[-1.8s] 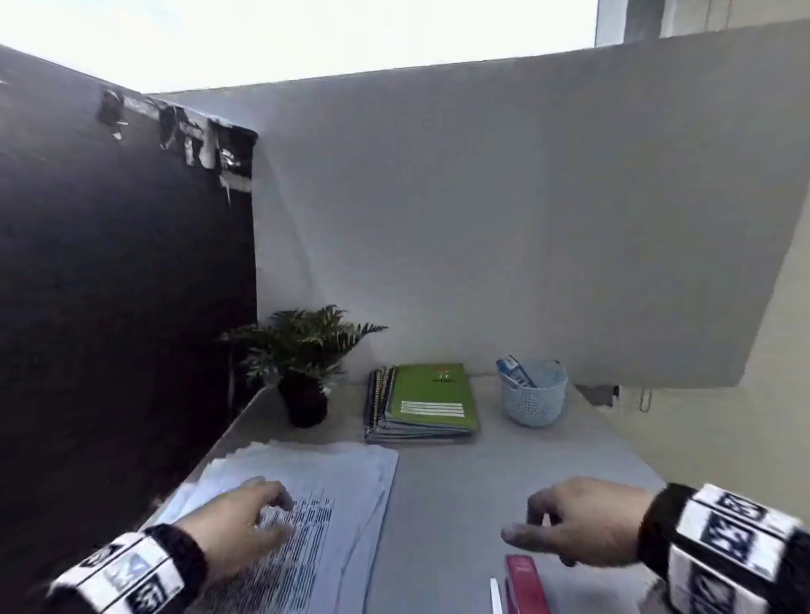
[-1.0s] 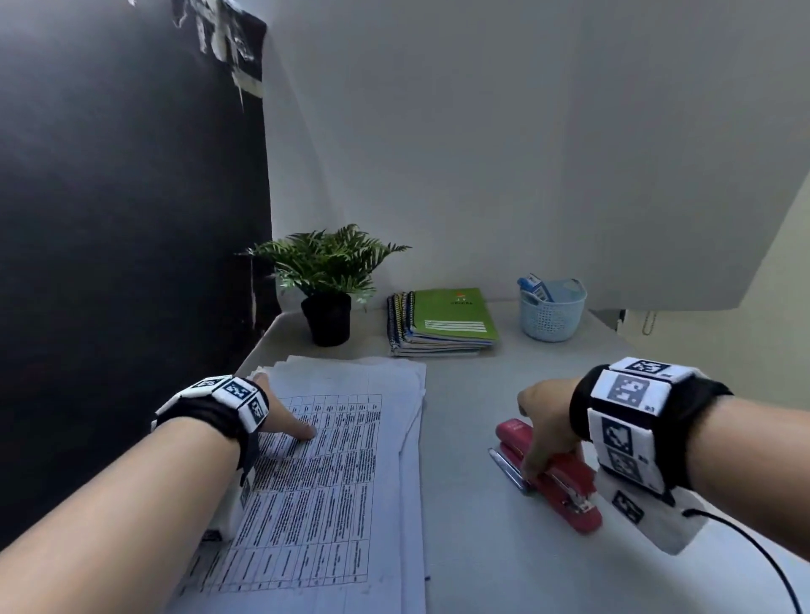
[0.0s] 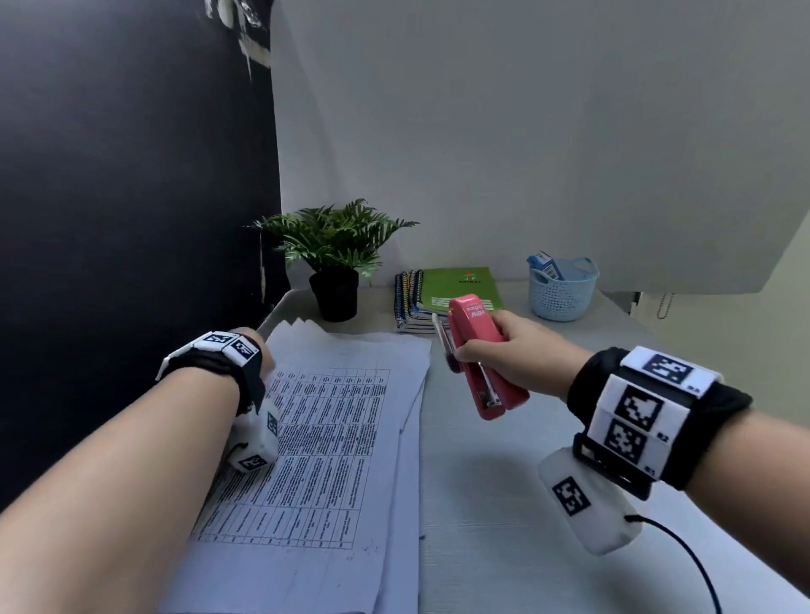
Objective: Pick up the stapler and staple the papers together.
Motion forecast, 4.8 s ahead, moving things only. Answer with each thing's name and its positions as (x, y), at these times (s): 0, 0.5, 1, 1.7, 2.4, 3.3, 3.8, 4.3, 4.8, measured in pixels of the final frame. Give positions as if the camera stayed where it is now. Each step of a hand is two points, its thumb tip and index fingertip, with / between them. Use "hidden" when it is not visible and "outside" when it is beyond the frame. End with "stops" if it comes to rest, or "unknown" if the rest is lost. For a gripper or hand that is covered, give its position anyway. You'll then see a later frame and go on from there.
red stapler: (482, 356) (476, 373) (649, 272) (582, 405) (581, 405) (578, 398) (574, 421) (542, 423) (538, 420)
set of printed sheets with a table: (304, 453) (343, 381) (612, 426) (622, 501) (625, 505) (627, 497) (635, 517) (624, 510) (624, 510)
left hand: (274, 373)/(252, 366) (329, 212)/(336, 227) (459, 292)/(460, 200) (507, 441)/(526, 402) (534, 449)/(544, 390) (534, 449)/(542, 385) (481, 457)/(494, 412) stops
right hand: (452, 347)/(464, 331) (451, 336)/(446, 351) (610, 221)/(616, 263) (543, 384)/(567, 372) (554, 380)/(570, 364) (549, 374)/(570, 365) (542, 399)/(554, 379) (512, 398)/(526, 375) (507, 399)/(524, 378)

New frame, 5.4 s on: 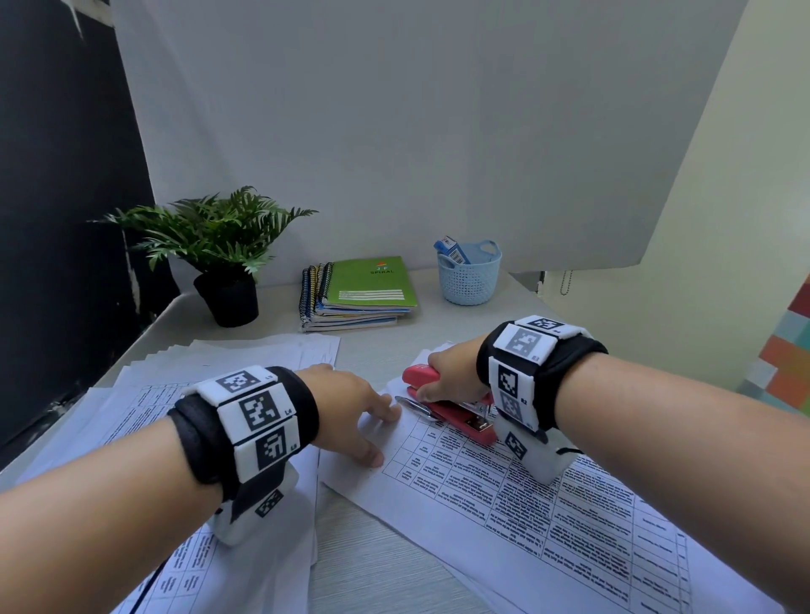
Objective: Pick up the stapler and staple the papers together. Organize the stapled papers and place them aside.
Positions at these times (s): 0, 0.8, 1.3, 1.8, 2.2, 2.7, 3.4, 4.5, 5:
red stapler: (448, 405) (546, 380) (553, 365) stops
set of printed sheets with a table: (525, 494) (525, 494) (507, 447) (501, 420) (480, 412) (480, 423) (469, 420) (480, 435) (485, 437)
left hand: (394, 456)/(408, 405) (398, 453)/(366, 388) (376, 385)/(374, 336) (425, 281)/(413, 300) (422, 284)/(420, 297) (440, 291)/(435, 311) (436, 286)/(426, 309) (400, 286)/(386, 308) unknown
right hand: (413, 391)/(436, 371) (525, 362)/(533, 345) (473, 323)/(492, 291) (452, 288)/(457, 269) (448, 296)/(453, 308) (455, 302)/(456, 306) (451, 295)/(454, 302) (619, 323)/(629, 319) outside

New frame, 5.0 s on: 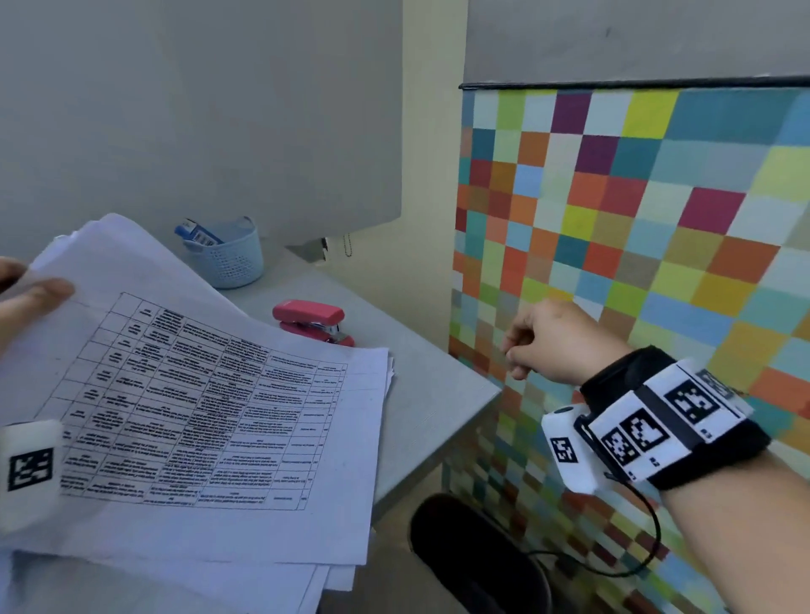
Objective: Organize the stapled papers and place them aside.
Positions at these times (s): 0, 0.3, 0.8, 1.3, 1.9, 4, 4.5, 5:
set of printed sheets with a table: (200, 410) (198, 409) (194, 407) (204, 387) (168, 394) (225, 408) (218, 400) (211, 392)
right hand: (521, 345)/(509, 357) (506, 325)/(491, 333) (191, 288)/(221, 215) (187, 255)/(216, 219) (96, 298)/(101, 307) (377, 278)/(366, 271) (498, 316)/(495, 332) (356, 286)/(352, 287)

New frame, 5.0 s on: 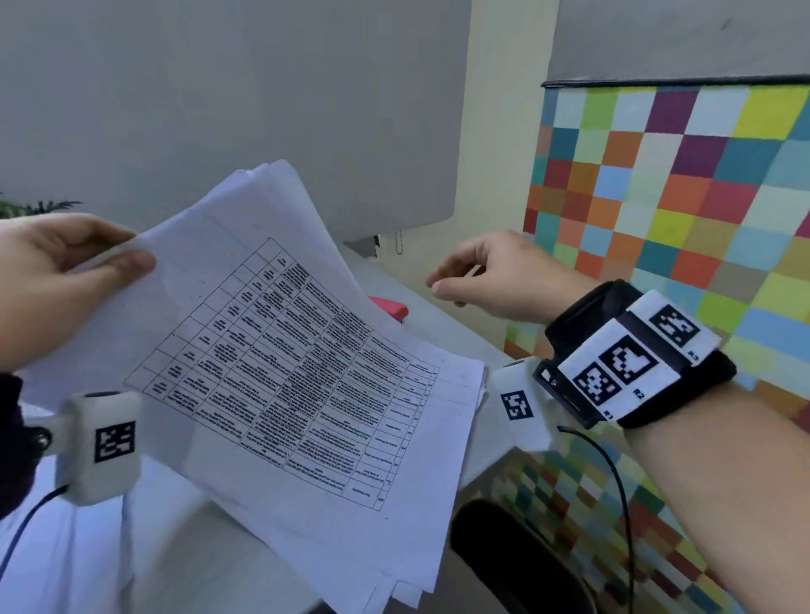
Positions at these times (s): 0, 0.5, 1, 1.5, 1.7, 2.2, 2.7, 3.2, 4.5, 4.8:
red stapler: (390, 309) (390, 309) (390, 309) (390, 309) (390, 309) (390, 309) (390, 309) (390, 309) (365, 322) (327, 196)
set of printed sheets with a table: (285, 377) (224, 350) (132, 105) (191, 186) (85, 137) (112, 191) (157, 272) (165, 285) (116, 320) (67, 318)
left hand: (145, 255)/(138, 243) (76, 182)/(63, 206) (37, 141)/outside (96, 230)/(89, 214) (9, 126)/(13, 105) outside outside outside (197, 210)/(210, 194) (178, 188)/(194, 171)
right hand: (431, 284)/(425, 285) (257, 253)/(278, 242) (261, 77)/(291, 78) (254, 189)/(334, 133) (258, 95)/outside (280, 144)/(313, 144) (304, 188)/(315, 190) (298, 213)/(303, 203) (348, 313)/(366, 303) (311, 182)/(335, 176)

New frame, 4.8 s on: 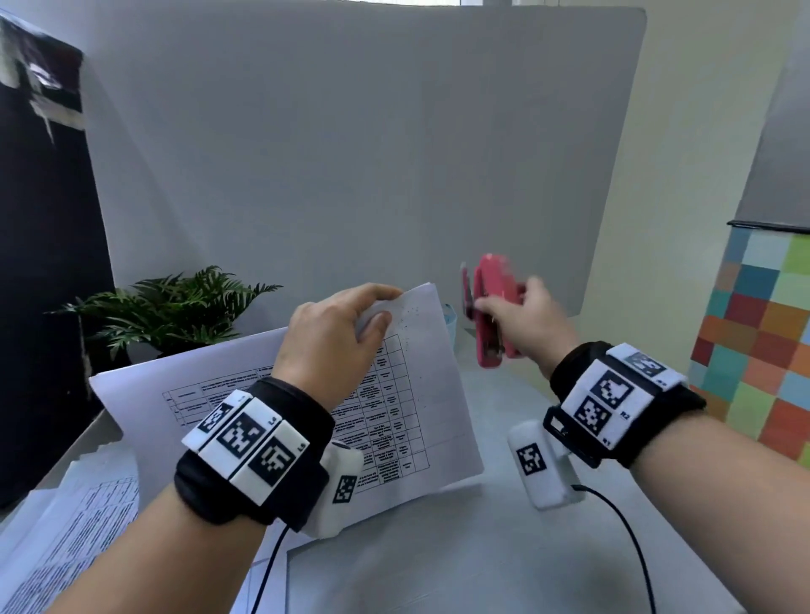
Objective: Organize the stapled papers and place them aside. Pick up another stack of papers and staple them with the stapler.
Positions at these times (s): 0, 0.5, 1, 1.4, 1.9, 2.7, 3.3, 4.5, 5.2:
red stapler: (491, 310) (527, 274) (499, 276) (555, 235) (572, 384) (531, 449) (379, 488) (456, 456) (420, 454)
set of printed sheets with a table: (310, 411) (261, 431) (219, 442) (341, 438) (402, 364) outside stops
set of printed sheets marked IT: (76, 538) (76, 538) (76, 538) (76, 538) (76, 538) (150, 594) (152, 567) (469, 561) (454, 550)
left hand: (387, 306)/(399, 291) (405, 302)/(422, 282) (410, 305)/(426, 273) (345, 316)/(332, 311) (282, 293)/(284, 290) (227, 436)/(225, 415) (224, 370)/(218, 376) (365, 449)/(371, 412) (363, 475)/(386, 450)
right hand: (478, 298)/(497, 291) (500, 224)/(495, 241) (483, 219)/(456, 258) (531, 181)/(513, 197) (533, 303)/(504, 346) (486, 397)/(513, 439) (356, 415)/(353, 447) (405, 420)/(447, 425) (403, 438)/(410, 412)

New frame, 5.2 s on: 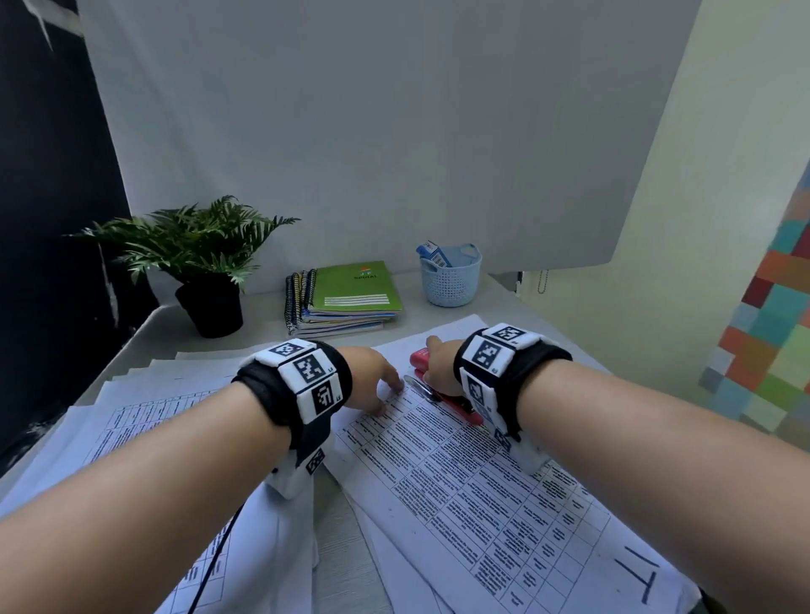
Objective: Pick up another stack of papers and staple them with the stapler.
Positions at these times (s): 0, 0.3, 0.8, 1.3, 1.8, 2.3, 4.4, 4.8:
red stapler: (443, 386) (442, 384) (439, 382) (443, 378) (442, 374) (443, 378) hidden (525, 360)
set of printed sheets marked IT: (481, 481) (481, 481) (481, 481) (481, 481) (481, 481) (481, 481) (481, 481) (438, 426)
left hand: (385, 405)/(407, 384) (385, 400)/(404, 377) (382, 396)/(406, 373) (381, 395)/(408, 370) (383, 397)/(406, 370) (374, 404)/(386, 382) (360, 420)/(343, 370) (339, 313)/(328, 299)
right hand: (425, 373)/(432, 349) (436, 374)/(434, 350) (424, 376)/(430, 352) (428, 357)/(432, 339) (422, 353)/(432, 343) (430, 368)/(435, 347) unknown

